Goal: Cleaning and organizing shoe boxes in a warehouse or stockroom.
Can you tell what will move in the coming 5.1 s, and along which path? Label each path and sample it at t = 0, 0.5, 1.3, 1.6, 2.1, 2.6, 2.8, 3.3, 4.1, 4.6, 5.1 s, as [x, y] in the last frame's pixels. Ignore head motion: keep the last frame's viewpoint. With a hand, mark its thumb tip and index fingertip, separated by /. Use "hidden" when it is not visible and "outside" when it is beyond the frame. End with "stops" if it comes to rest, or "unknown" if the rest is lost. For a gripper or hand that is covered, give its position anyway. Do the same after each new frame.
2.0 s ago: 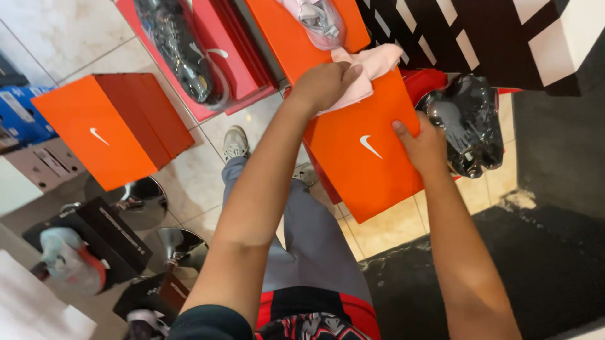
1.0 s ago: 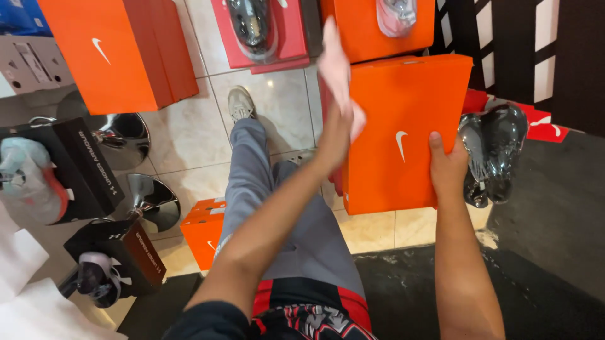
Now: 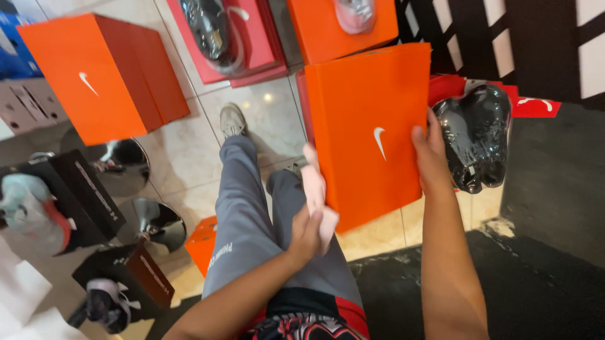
pink cleaning cloth: [318, 194] [482, 85] [500, 199] [506, 185] [481, 226] [454, 223] [478, 159] [500, 178] [471, 203] [490, 172] [253, 215]
orange Nike shoe box: [371, 137] [427, 142] [386, 173] [403, 175] [398, 160] [384, 166] [384, 167] [395, 165] [402, 169] [399, 173] [383, 198]
left hand: [319, 212]/[325, 208] [482, 173]/[496, 134] [470, 236]/[499, 220] [468, 215]/[499, 202] [462, 246]/[493, 233] [428, 230]/[460, 225] [453, 189]/[482, 166] [472, 221]/[499, 198] [447, 216]/[478, 205] [456, 203]/[478, 195] [284, 193]/[253, 180]
right hand: [414, 123]/[424, 105] [498, 230]/[492, 194] [418, 283]/[436, 261] [433, 283]/[450, 256] [422, 269]/[435, 244] [414, 267]/[425, 244] [409, 267]/[423, 245] [418, 267]/[431, 241] [426, 273]/[441, 244] [420, 272]/[434, 246] [356, 283]/[397, 265]

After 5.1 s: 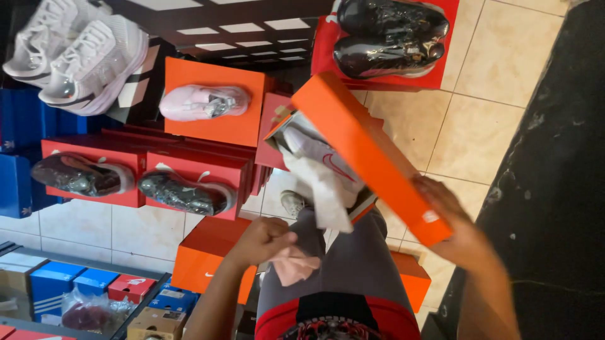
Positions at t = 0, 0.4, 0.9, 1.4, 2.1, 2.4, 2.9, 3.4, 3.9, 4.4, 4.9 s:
pink cleaning cloth: [294, 264] [285, 224] [271, 155] [274, 211] [365, 309] outside [391, 294] [372, 252] [389, 266] [395, 261] [421, 283]
orange Nike shoe box: [354, 161] [338, 147] [343, 133] [367, 214] outside outside [425, 336] [399, 297] [413, 307] [421, 309] [394, 325]
left hand: [294, 234]/[274, 247] [305, 206]/[306, 187] [275, 140]/[252, 108] [303, 194]/[295, 191] [405, 315]/[385, 315] outside [404, 301]/[395, 293] [390, 261]/[392, 251] [401, 279]/[394, 267] [406, 275]/[399, 266] [426, 298]/[446, 297]
right hand: [414, 227]/[419, 185] [371, 218]/[362, 192] [367, 174]/[379, 163] [394, 233]/[405, 217] outside outside [389, 321]/[384, 312] [371, 297]/[355, 290] [375, 305]/[368, 297] [372, 312]/[365, 303] [340, 303]/[333, 294]

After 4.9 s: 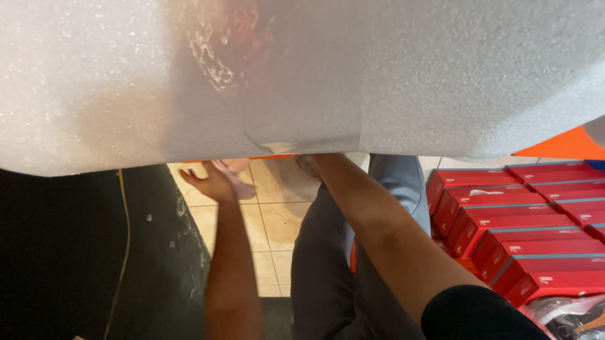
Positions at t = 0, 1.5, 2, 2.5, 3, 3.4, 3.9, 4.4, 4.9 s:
pink cleaning cloth: [236, 177] [319, 187] outside outside outside outside outside outside outside
orange Nike shoe box: [269, 157] [248, 124] [248, 124] [248, 124] [248, 124] [248, 124] hidden hidden hidden
orange Nike shoe box: [564, 146] [564, 146] [564, 146] [577, 112] [580, 148] outside outside outside outside
left hand: [209, 155]/[183, 167] [286, 183]/[294, 174] [479, 172]/[462, 161] [562, 106]/[532, 91] [509, 136]/[498, 130] outside/[568, 212] outside outside outside
right hand: [369, 126]/[377, 115] [398, 236]/[404, 204] [589, 211]/[588, 200] outside outside outside outside outside outside

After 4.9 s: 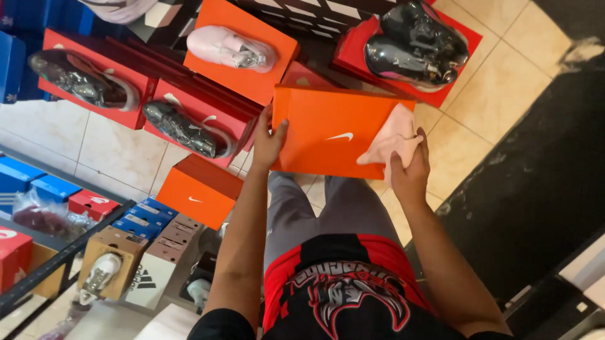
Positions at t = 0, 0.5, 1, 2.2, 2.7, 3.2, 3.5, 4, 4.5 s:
pink cleaning cloth: [394, 140] [299, 113] [281, 81] [333, 78] [370, 87] [355, 91] [341, 103] [346, 106] [353, 107]
left hand: [286, 120]/[270, 105] [279, 117]/[277, 105] [279, 113]/[274, 111] [273, 110]/[271, 120] [275, 106]/[272, 117] [276, 104]/[274, 113] [278, 100]/[276, 102] [230, 118]/[254, 109] [223, 117]/[249, 106]
right hand: [395, 153]/[411, 135] [294, 133]/[286, 113] [274, 87]/[277, 80] [311, 74]/[309, 82] [362, 84]/[348, 87] [345, 113]/[337, 97] [336, 131]/[326, 117] [323, 109]/[335, 89] [329, 117]/[340, 97]

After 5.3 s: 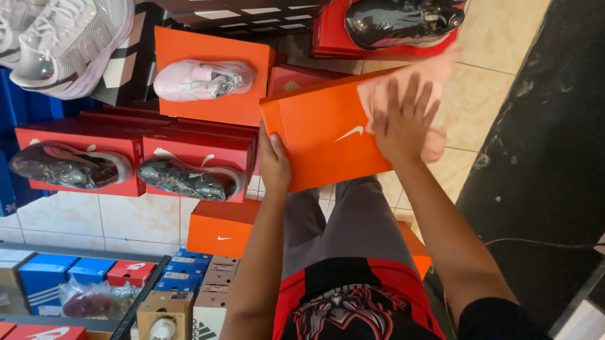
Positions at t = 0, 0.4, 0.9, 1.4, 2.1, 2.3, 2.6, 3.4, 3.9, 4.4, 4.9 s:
pink cleaning cloth: [411, 99] [379, 122] [403, 123] [418, 142] [414, 102] [417, 99] [420, 167] [413, 81] [404, 54] [387, 116] [379, 169]
orange Nike shoe box: [345, 130] [343, 132] [337, 137] [338, 136] [342, 137] [340, 137] [347, 136] [344, 118] [345, 115] stops
left hand: [272, 135]/[260, 119] [272, 136]/[259, 122] [269, 140]/[255, 131] [281, 132]/[260, 132] [284, 132]/[260, 129] [283, 131]/[261, 128] [287, 133]/[262, 122] [302, 149]/[286, 125] [308, 143]/[291, 121] stops
right hand: [371, 114]/[382, 85] [383, 151]/[376, 98] [360, 149]/[393, 108] [407, 136]/[404, 137] [402, 109]/[400, 103] [403, 104]/[401, 96] [415, 158]/[411, 155] [406, 91]/[414, 70] [392, 72]/[402, 54] [375, 127]/[383, 110] [372, 164]/[369, 160]

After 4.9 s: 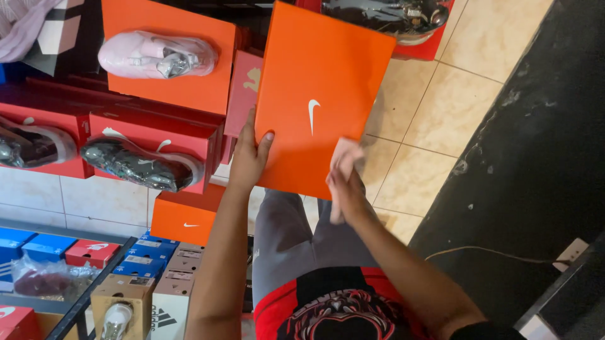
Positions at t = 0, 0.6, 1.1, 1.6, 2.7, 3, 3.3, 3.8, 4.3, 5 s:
pink cleaning cloth: [344, 168] [280, 201] [280, 188] [364, 163] [312, 45] [261, 119] [353, 8] [445, 113] [338, 203] [313, 238]
orange Nike shoe box: [317, 104] [322, 116] [323, 114] [324, 112] [313, 126] [310, 114] [309, 110] [331, 168] [334, 162] [335, 180]
left hand: [272, 133]/[253, 108] [284, 141]/[262, 116] [285, 139]/[263, 114] [277, 136]/[263, 111] [238, 172]/[232, 166] [242, 168]/[233, 157] [230, 150]/[220, 142] [235, 252]/[265, 227] [287, 236]/[266, 211] [292, 242]/[276, 222]
right hand: [337, 162]/[335, 157] [297, 180]/[277, 186] [320, 174]/[309, 157] [356, 182]/[350, 181] [296, 103]/[289, 58] [276, 160]/[255, 133] [345, 39]/[361, 1] [459, 89]/[443, 87] [337, 217]/[321, 211] [330, 271]/[304, 238]

